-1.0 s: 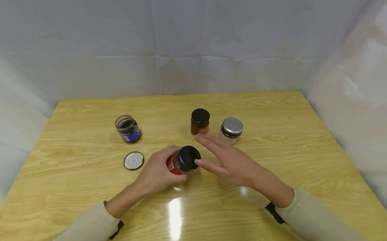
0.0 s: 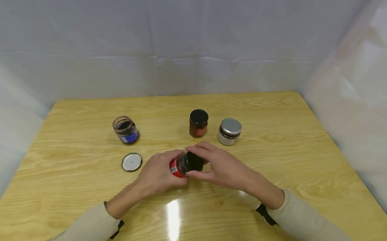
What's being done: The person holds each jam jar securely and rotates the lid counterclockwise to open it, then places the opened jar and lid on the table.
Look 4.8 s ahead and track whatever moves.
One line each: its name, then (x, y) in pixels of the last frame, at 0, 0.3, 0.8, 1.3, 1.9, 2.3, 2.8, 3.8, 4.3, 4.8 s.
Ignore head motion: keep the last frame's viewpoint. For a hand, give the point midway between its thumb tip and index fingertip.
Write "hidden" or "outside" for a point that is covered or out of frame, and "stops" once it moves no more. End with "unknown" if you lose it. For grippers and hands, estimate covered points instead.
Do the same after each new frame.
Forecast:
glass jam jar with bright red label: (181, 165) (182, 167) (181, 166) (182, 170) (181, 168) (181, 173) (181, 172) (182, 174) stops
black lid with white underside: (194, 161) (194, 165) (193, 162) (194, 168) (192, 164) (193, 172) (193, 167) (194, 171) (194, 175) (193, 171)
left hand: (183, 167) (183, 167) (183, 169) (184, 170) (183, 171) (184, 174) (183, 175) (184, 177) stops
right hand: (182, 161) (182, 164) (182, 158) (183, 168) (183, 159) (184, 171) (182, 165) (182, 171) (182, 175) (181, 170)

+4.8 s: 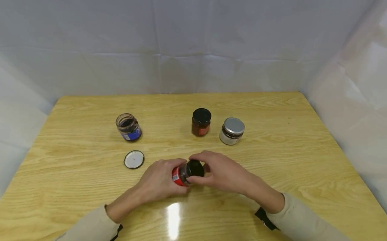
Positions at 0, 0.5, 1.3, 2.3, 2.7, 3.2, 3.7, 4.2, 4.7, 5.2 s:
glass jam jar with bright red label: (183, 174) (182, 175) (176, 158) (169, 137) (167, 131) (166, 124) stops
black lid with white underside: (195, 170) (195, 173) (194, 153) (189, 144) (188, 144) (187, 144) (188, 145) (188, 146) (189, 139) (186, 139)
left hand: (184, 177) (185, 177) (177, 159) (169, 139) (166, 132) (167, 127) (167, 123) (165, 122) (156, 126) (159, 139)
right hand: (183, 168) (183, 173) (185, 153) (179, 145) (180, 145) (179, 145) (179, 145) (179, 146) (180, 138) (178, 139)

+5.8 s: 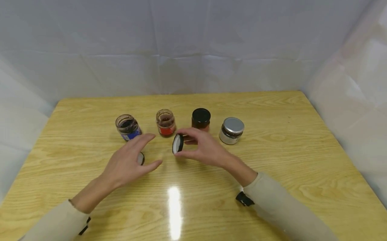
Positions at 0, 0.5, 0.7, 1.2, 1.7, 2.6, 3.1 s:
black lid with white underside: (178, 144) (171, 151) (170, 154) (170, 156) stops
left hand: (155, 147) (152, 153) (153, 156) (154, 160) unknown
right hand: (172, 144) (166, 151) (164, 153) (165, 154) (167, 156) (166, 154) (173, 146)

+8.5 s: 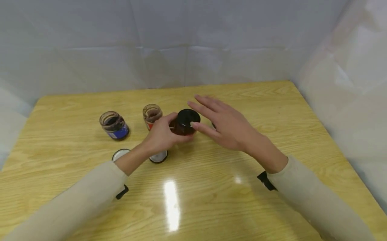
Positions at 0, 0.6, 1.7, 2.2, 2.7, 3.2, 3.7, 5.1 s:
dark red jam jar: (184, 127) (184, 138) (183, 151) (182, 154) (181, 155) (182, 158) stops
glossy black jar lid: (189, 118) (193, 131) (199, 146) (197, 152) (195, 151) (197, 156) (198, 153) (198, 157)
left hand: (185, 129) (186, 140) (186, 154) (185, 156) (184, 157) (185, 159) stops
right hand: (187, 115) (189, 126) (186, 146) (183, 152) (186, 146) (184, 157) stops

